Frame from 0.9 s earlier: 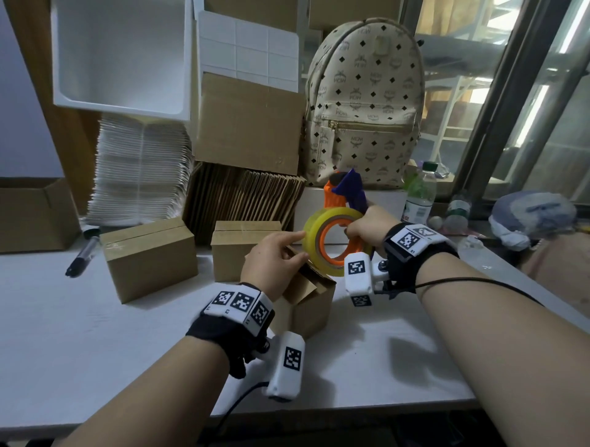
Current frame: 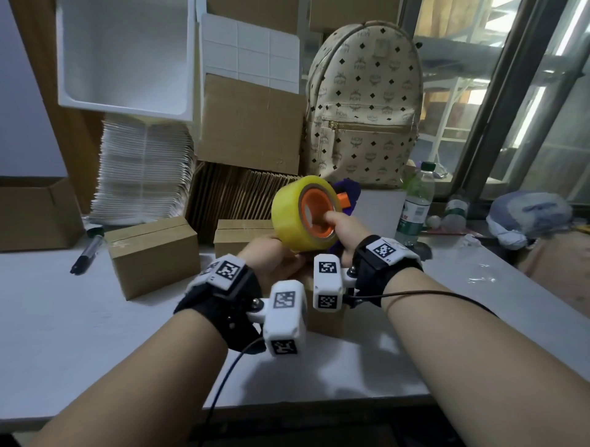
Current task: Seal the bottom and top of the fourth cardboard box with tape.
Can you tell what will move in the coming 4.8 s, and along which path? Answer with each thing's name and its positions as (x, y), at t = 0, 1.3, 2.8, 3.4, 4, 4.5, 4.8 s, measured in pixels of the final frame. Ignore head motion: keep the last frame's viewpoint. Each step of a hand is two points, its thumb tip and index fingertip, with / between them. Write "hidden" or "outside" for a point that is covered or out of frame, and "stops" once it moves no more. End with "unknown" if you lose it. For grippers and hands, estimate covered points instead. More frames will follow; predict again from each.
tape dispenser with yellow tape roll: (313, 214) (313, 228) (312, 227) (317, 228) (320, 233) stops
left hand: (292, 255)/(301, 242) (304, 222)/(288, 195) (304, 221)/(291, 190) (309, 211)/(309, 187) (341, 210)/(338, 208) (340, 213)/(335, 223) (337, 208)/(338, 223)
right hand: (315, 221)/(309, 223) (316, 228)/(316, 230) (314, 230)/(314, 230) (312, 233)/(313, 230) (313, 240)/(312, 229) stops

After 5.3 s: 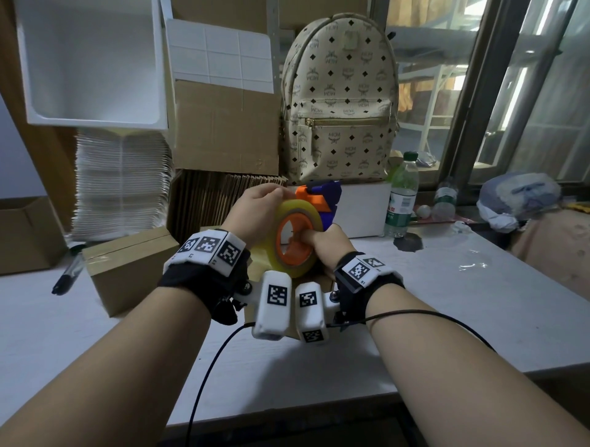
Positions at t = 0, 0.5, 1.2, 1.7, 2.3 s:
tape dispenser with yellow tape roll: (298, 232) (297, 230) (359, 219) (381, 246) (385, 263)
small cardboard box: (286, 300) (286, 300) (305, 294) (323, 276) (327, 261)
left hand: (279, 185)/(297, 194) (247, 200)/(261, 186) (301, 261)/(305, 259) (314, 252)/(316, 254) (310, 238)/(320, 237)
right hand: (292, 235)/(292, 232) (286, 234)/(290, 233) (356, 224)/(359, 229) (388, 265)/(392, 262) (398, 267)/(409, 268)

